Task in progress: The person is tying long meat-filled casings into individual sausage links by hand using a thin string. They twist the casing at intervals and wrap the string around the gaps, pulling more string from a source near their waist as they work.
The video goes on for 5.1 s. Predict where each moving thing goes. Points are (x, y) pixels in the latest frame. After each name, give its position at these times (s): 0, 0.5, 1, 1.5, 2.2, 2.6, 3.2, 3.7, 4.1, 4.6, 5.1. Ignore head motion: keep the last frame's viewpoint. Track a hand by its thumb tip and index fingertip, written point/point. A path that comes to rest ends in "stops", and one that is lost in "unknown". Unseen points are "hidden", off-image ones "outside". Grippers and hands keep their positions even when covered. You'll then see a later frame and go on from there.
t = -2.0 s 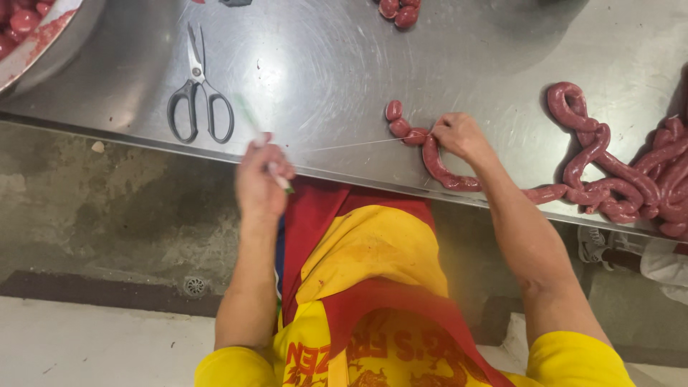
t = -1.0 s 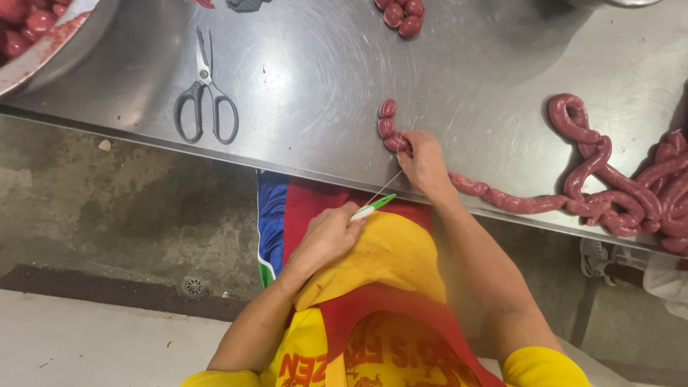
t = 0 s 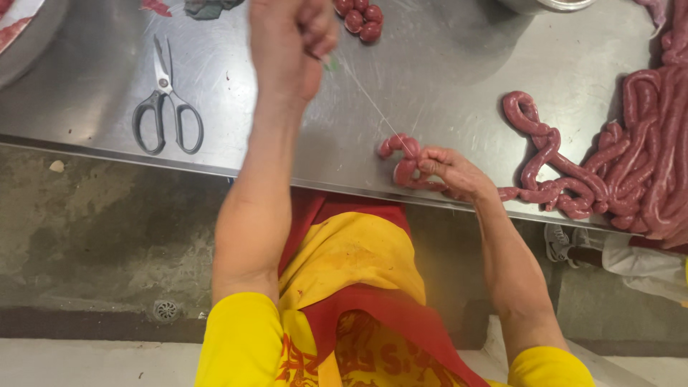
green and white string needle: (328, 59) (460, 269) (409, 138) (115, 58) (283, 209) (426, 174) (146, 155) (293, 175) (359, 101) (262, 91) (255, 93)
long partly tied sausage casing: (435, 185) (464, 202) (500, 209) (452, 195) (488, 205) (462, 206) (451, 191) (423, 181) (408, 185) (455, 180) (433, 159)
left hand: outside/(324, 23) (444, 276)/(446, 268) (407, 139)/(410, 126) (217, 85)/(243, 105) (280, 207)/(281, 202) (410, 184)/(419, 174) (165, 170)/(180, 173) (290, 189)/(290, 185) (356, 110)/(350, 99) (376, 144)/(378, 124) (288, 85)/(283, 70)
right hand: (417, 165)/(410, 165) (448, 137)/(444, 151) (427, 162)/(432, 154) (433, 152)/(436, 158) (448, 138)/(438, 135) (426, 144)/(428, 152) (366, 152)/(375, 163) (420, 198)/(433, 172) (406, 196)/(418, 185) (389, 167)/(401, 166) (440, 174)/(460, 160)

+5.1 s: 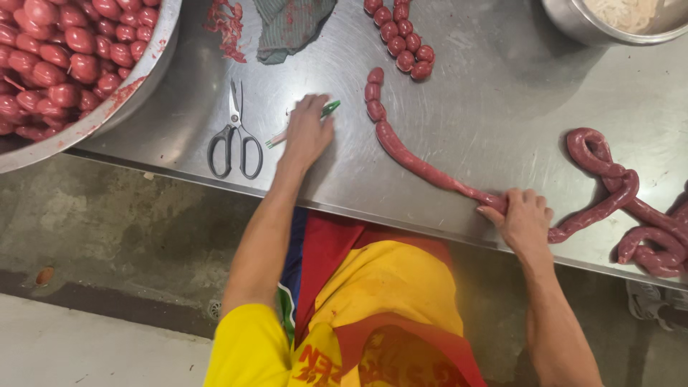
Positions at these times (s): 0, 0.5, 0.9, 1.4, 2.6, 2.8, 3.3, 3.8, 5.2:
green and white string needle: (303, 124) (225, 113) (407, 127) (433, 102) (333, 218) (149, 299) (383, 168) (475, 120) (318, 175)
long partly tied sausage casing: (473, 193) (489, 200) (482, 196) (480, 192) (480, 186) (484, 192) (487, 200) (490, 208) (480, 206)
left hand: (334, 117)/(331, 104) (247, 145)/(242, 118) (385, 143)/(389, 126) (407, 137)/(412, 119) (336, 250)/(362, 249) (225, 276)/(276, 262) (373, 180)/(376, 158) (435, 148)/(435, 140) (326, 192)/(328, 178)
right hand: (478, 209)/(502, 197) (378, 172)/(376, 166) (395, 156)/(400, 141) (387, 170)/(389, 149) (381, 158)/(395, 148) (382, 157)/(392, 151) (398, 167)/(405, 152) (383, 188)/(388, 163) (382, 164)/(389, 160)

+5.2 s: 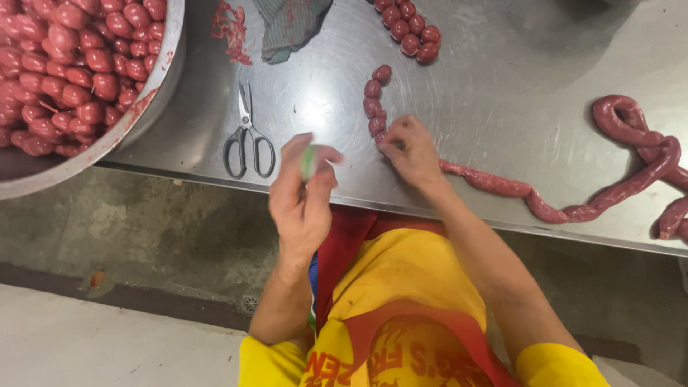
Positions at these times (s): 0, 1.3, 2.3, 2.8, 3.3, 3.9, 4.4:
green and white string needle: (308, 167) (401, 147) (254, 176) (381, 157) (246, 138) (242, 196) (430, 192)
long partly tied sausage casing: (489, 183) (495, 187) (496, 190) (491, 194) (498, 189) (484, 203) (480, 194)
left hand: (320, 183)/(321, 168) (393, 161)/(398, 140) (262, 186)/(271, 168) (374, 168)/(374, 154) (237, 133)/(250, 138) (252, 200)/(251, 196) (422, 191)/(425, 169)
right hand: (384, 147)/(391, 142) (398, 169)/(401, 156) (403, 152)/(413, 146) (404, 159)/(402, 156) (411, 155)/(410, 156) (394, 159)/(395, 155) (391, 154)/(392, 161)

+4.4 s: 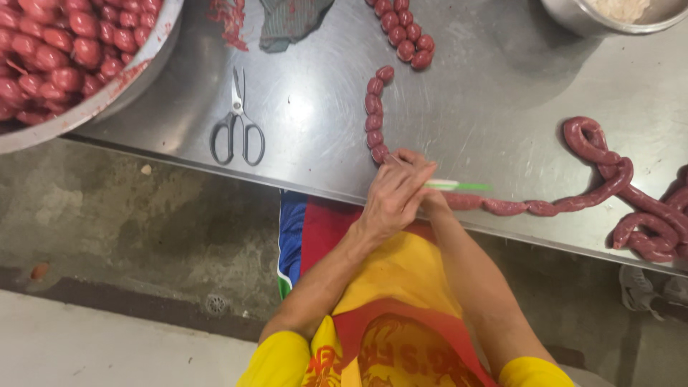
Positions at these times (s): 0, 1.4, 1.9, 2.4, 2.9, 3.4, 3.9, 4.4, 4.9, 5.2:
green and white string needle: (439, 185) (410, 182) (90, 165) (271, 157) (379, 95) (331, 77) (322, 89) stops
long partly tied sausage casing: (473, 202) (499, 208) (475, 208) (490, 209) (472, 206) (468, 196) (480, 205) (480, 205) (475, 193) (466, 181)
left hand: (426, 189)/(432, 166) (410, 205)/(415, 189) (43, 171)/(106, 181) (280, 164)/(288, 165) (370, 103)/(366, 88) (329, 93)/(319, 70) (464, 199)/(471, 195) (455, 202)/(460, 195) (370, 127)/(374, 106) (519, 207)/(531, 187)
right hand: (392, 158)/(392, 165) (400, 173)/(391, 177) (388, 165)/(398, 166) (419, 199)/(434, 160) (481, 229)/(488, 221) (476, 216)/(490, 205) (536, 189)/(534, 185) (628, 209)/(624, 205) (495, 211)/(506, 200) (506, 199)/(513, 191)

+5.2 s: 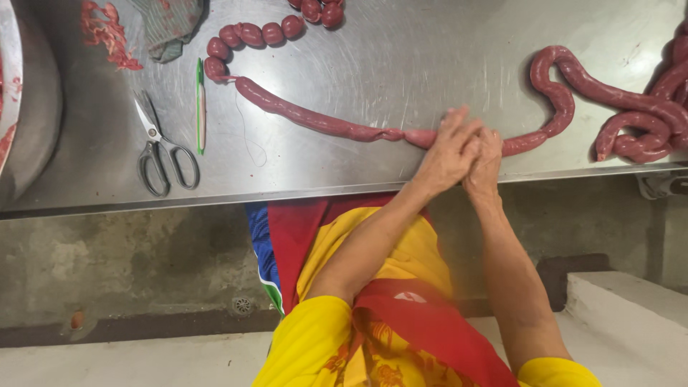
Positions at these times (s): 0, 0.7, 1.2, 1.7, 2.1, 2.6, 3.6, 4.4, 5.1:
green and white string needle: (200, 106) (200, 106) (220, 100) (129, 158) (312, 65) (257, 103) (264, 198) (293, 164) (311, 101)
long partly tied sausage casing: (414, 137) (393, 126) (409, 126) (406, 136) (397, 125) (393, 130) (391, 130) (410, 130) (404, 129)
left hand: (476, 146)/(481, 121) (291, 76)/(295, 71) (225, 101)/(203, 98) (143, 175)/(129, 156) (302, 85)/(293, 73) (241, 138)/(242, 117) (272, 209)/(292, 197) (287, 184)/(286, 158) (301, 131)/(296, 104)
right hand: (462, 141)/(466, 130) (473, 137)/(476, 135) (495, 110)/(502, 100) (297, 134)/(300, 113) (305, 135)/(298, 110) (314, 143)/(308, 126) (296, 143)/(305, 131) (317, 142)/(319, 115) (324, 152)/(321, 134)

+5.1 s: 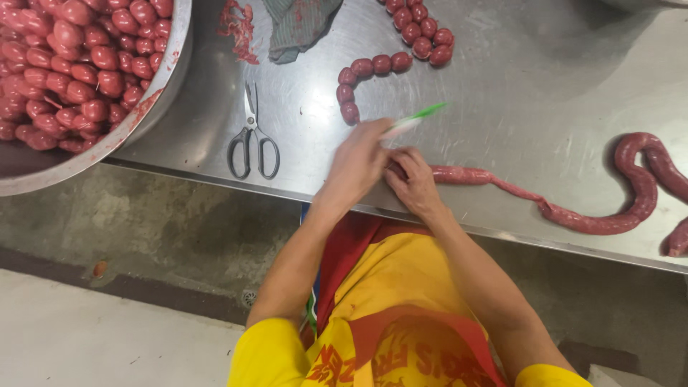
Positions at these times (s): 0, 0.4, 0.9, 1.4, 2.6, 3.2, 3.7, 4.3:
green and white string needle: (400, 127) (360, 133) (362, 170) (313, 178) (371, 177) (368, 172) (368, 205) (333, 202)
long partly tied sausage casing: (468, 175) (458, 176) (456, 176) (459, 185) (470, 186) (455, 184) (461, 183) (465, 189)
left hand: (379, 150)/(385, 126) (370, 151)/(366, 133) (367, 185)/(374, 177) (322, 199)/(333, 173) (375, 177)/(379, 165) (376, 190)/(379, 181) (370, 214)/(378, 200) (320, 215)/(319, 206)
right hand: (385, 173)/(388, 157) (377, 166)/(381, 152) (373, 170)/(387, 161) (374, 164)/(382, 156) (406, 178)/(402, 169) (385, 180)/(396, 172) (383, 168)/(391, 162) (400, 181)/(410, 160)

